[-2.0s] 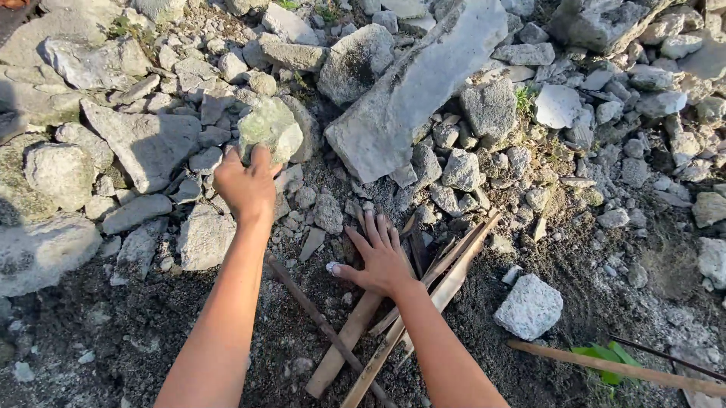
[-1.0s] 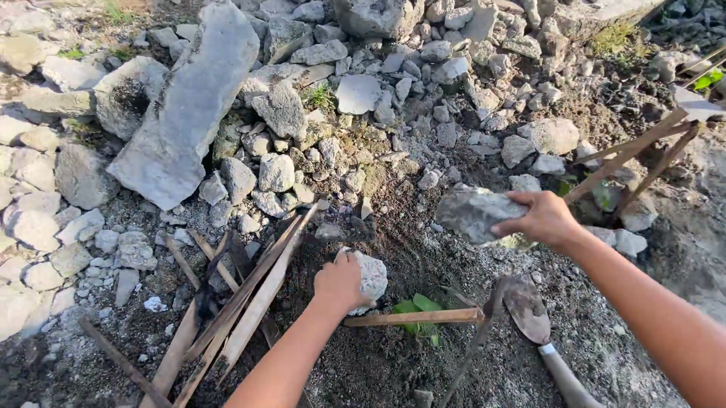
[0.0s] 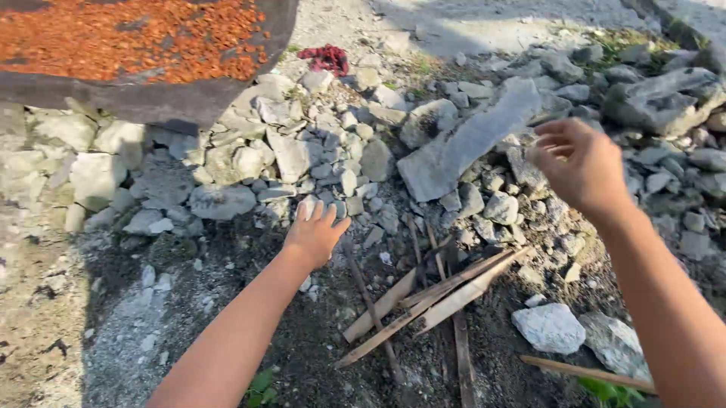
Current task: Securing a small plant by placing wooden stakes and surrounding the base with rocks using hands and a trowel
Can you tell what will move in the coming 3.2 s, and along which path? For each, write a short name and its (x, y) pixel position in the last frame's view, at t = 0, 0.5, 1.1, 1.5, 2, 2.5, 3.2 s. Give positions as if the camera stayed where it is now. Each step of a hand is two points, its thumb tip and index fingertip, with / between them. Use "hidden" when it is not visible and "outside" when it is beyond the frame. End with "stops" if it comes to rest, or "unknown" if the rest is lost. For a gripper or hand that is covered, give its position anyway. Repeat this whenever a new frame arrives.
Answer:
large rounded pale rock: (222, 202) (214, 193) (224, 201) (334, 250) outside outside outside
angular grey rock: hidden (300, 202) (346, 228) outside outside outside outside
left hand: (324, 248)/(347, 222) (214, 225)/(233, 189) (220, 206)/(223, 189) (314, 278)/(326, 232) outside outside/(480, 392) outside/(530, 346)
right hand: (529, 160)/(533, 139) (308, 230)/(286, 213) (342, 260)/(330, 231) outside outside outside outside

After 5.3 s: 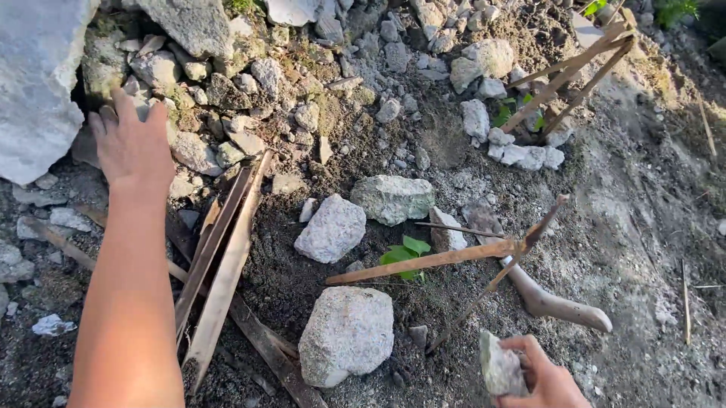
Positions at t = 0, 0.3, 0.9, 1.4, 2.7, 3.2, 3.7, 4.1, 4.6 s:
angular grey rock: (447, 230) (447, 230) (447, 230) (447, 230) (432, 241) (436, 249) stops
small whitish rock: hidden (462, 288) (444, 301) stops
small blocky grey rock: (136, 111) (184, 136) (426, 368) (409, 377) stops
long thick wooden stake: (216, 249) (216, 249) (216, 249) (216, 249) (216, 249) (216, 249) (216, 249) (170, 329) outside
brown split wooden stake: (204, 244) (204, 244) (204, 244) (204, 244) (204, 244) (204, 244) (204, 244) (192, 253) (91, 325)
pale pointed wooden slat: (227, 278) (227, 278) (227, 278) (227, 278) (227, 278) (227, 278) (227, 278) (227, 278) (186, 300)
left hand: (147, 156)/(161, 123) (216, 168)/(208, 136) (454, 388)/(415, 352) outside/(448, 401) (365, 313)/(342, 268) (325, 312)/(332, 264) unknown

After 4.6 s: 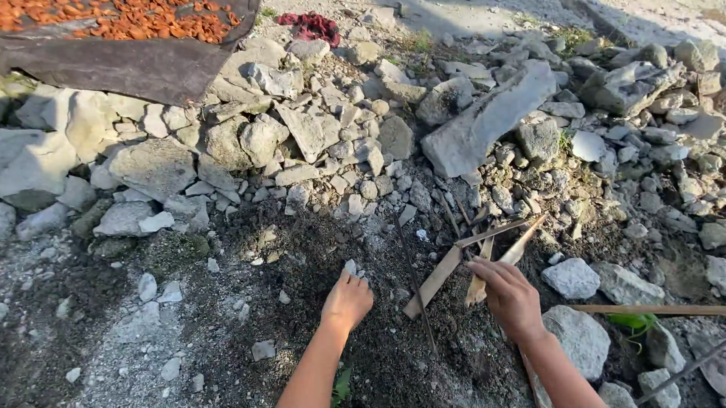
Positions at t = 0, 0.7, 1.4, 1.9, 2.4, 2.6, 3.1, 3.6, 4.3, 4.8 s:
trowel with curved wooden handle: (710, 357) outside outside outside outside outside (579, 337) (554, 344) (451, 353) outside
long thick wooden stake: (452, 289) (403, 306) (364, 288) stops
brown split wooden stake: (490, 233) (492, 256) (531, 255) (531, 255) (531, 255) (531, 255) (515, 251) (511, 245) (331, 288) (318, 297)
pale pointed wooden slat: (513, 252) (511, 268) (511, 261) stops
left hand: (357, 298)/(362, 294) (428, 314)/(433, 294) (521, 326)/(501, 320) (508, 325)/(490, 316) (523, 321)/(492, 302) (536, 341)/(510, 321) (452, 280)/(456, 269) (469, 259)/(467, 256) (331, 284)/(334, 272) (331, 309)/(332, 293)
right hand: (484, 278)/(469, 265) (570, 247)/(563, 233) outside outside outside outside (537, 342)/(552, 347) (517, 350)/(529, 359) (426, 340)/(450, 326) (403, 345)/(425, 329)

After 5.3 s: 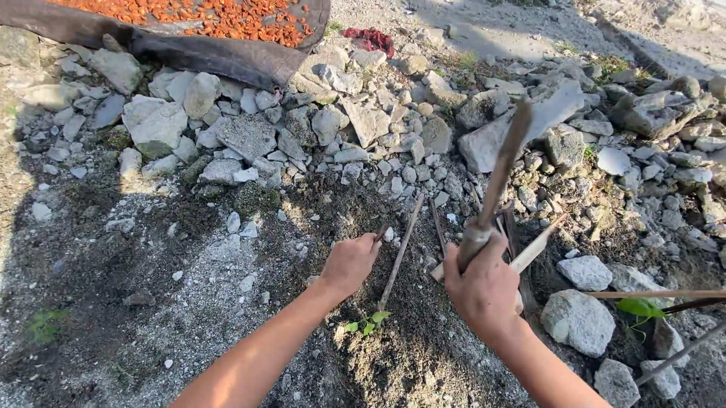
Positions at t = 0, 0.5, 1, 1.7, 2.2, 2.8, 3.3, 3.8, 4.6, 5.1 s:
trowel with curved wooden handle: (476, 232) (440, 269) (454, 276) (524, 250) (497, 334) (575, 363) (575, 363) (489, 333) (554, 235) (561, 233)
long thick wooden stake: (402, 252) (402, 252) (402, 252) (402, 252) (401, 253) (430, 294) (358, 301) (315, 322) (386, 303) (377, 296)
brown split wooden stake: (377, 237) (364, 254) (360, 259) (365, 266) stops
left hand: (379, 244)/(377, 248) (372, 258)/(373, 256) (372, 259)/(371, 259) (371, 273)/(370, 257) (376, 302)/(395, 297) (390, 362)/(388, 339) (278, 352)/(264, 319) (323, 303)/(331, 307) (399, 305)/(390, 303) (385, 301)/(378, 304)
right hand: (453, 252)/(479, 245) (443, 282)/(442, 266) (443, 301)/(437, 279) (465, 265)/(485, 261) (484, 365)/(497, 352) (434, 288)/(430, 286) (395, 308)/(387, 309) (453, 340)/(462, 323) (521, 261)/(544, 254) (526, 259)/(552, 253)

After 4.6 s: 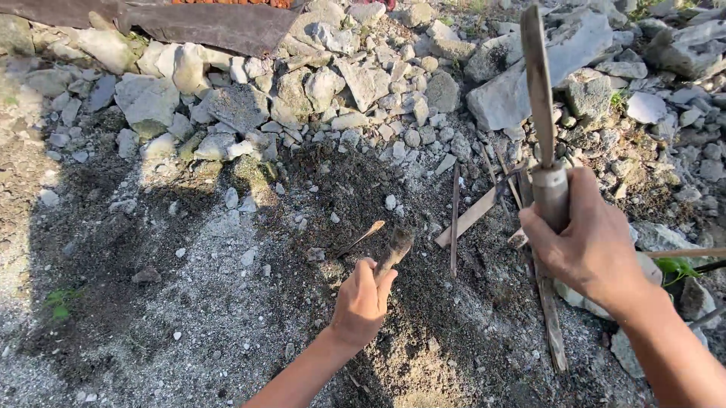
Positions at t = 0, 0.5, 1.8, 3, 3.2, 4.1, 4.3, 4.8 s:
trowel with curved wooden handle: (550, 187) (557, 183) (475, 231) (481, 230) (464, 239) (510, 288) stops
long thick wooden stake: (380, 272) (371, 265) (371, 276) (370, 267) (369, 264) (357, 291) stops
thin dark stick: (455, 221) (455, 221) (455, 221) (455, 221) (455, 221) (455, 221) (435, 185) (373, 197)
left hand: (392, 274)/(383, 272) (379, 270)/(373, 274) (378, 286)/(372, 286) (376, 278)/(371, 281) (380, 276)/(370, 281) (365, 222)/(389, 218) (371, 226)/(396, 222) (398, 267)/(406, 222)
right hand: (521, 220)/(548, 211) (525, 217)/(554, 210) (492, 245)/(499, 238) (494, 249)/(491, 231) (487, 249)/(489, 224) (463, 273)/(453, 248) (456, 261)/(450, 251) (416, 252)/(421, 249)

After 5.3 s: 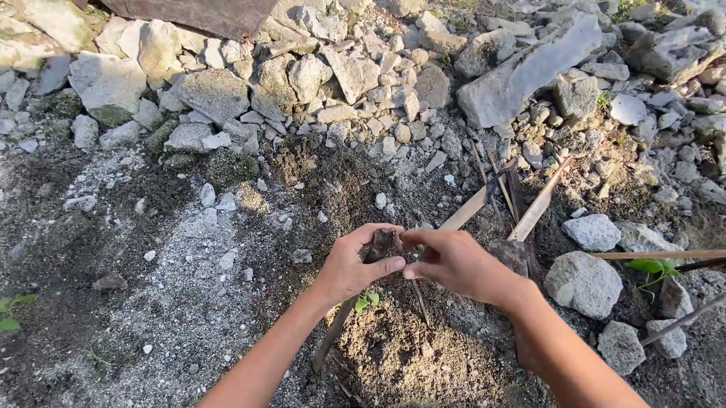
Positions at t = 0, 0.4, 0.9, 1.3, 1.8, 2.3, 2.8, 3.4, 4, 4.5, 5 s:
trowel with curved wooden handle: (520, 312) (518, 306) (540, 256) (609, 220) (556, 255) (512, 287) (552, 242) (526, 281) (543, 224) (490, 301) (467, 259)
long thick wooden stake: (344, 308) (347, 303) (344, 302) (349, 297) (349, 297) (349, 297) (349, 297) (349, 297) (349, 297) (359, 288) (436, 291)
thin dark stick: (415, 283) (412, 278) (409, 285) (410, 281) (417, 280) (418, 267) (409, 254) (406, 264) (403, 272) (403, 274) hidden
left hand: (406, 266)/(401, 232) (407, 266)/(401, 246) (409, 267)/(406, 242) (401, 262)/(386, 203) (421, 262)/(420, 268) (426, 265)/(420, 263) (411, 265)/(419, 286) (419, 271)/(417, 284) (411, 272)/(409, 291) (344, 345)/(330, 354) (218, 174)/(235, 144)
right hand: (413, 262)/(412, 244) (513, 347)/(528, 338) (549, 292)/(570, 265) (598, 278)/(634, 249) (559, 298)/(585, 275) (536, 309)/(543, 286) (584, 276)/(592, 256) (560, 277)/(571, 272) (567, 256)/(582, 239) (482, 325)/(501, 299) (398, 265)/(399, 228)

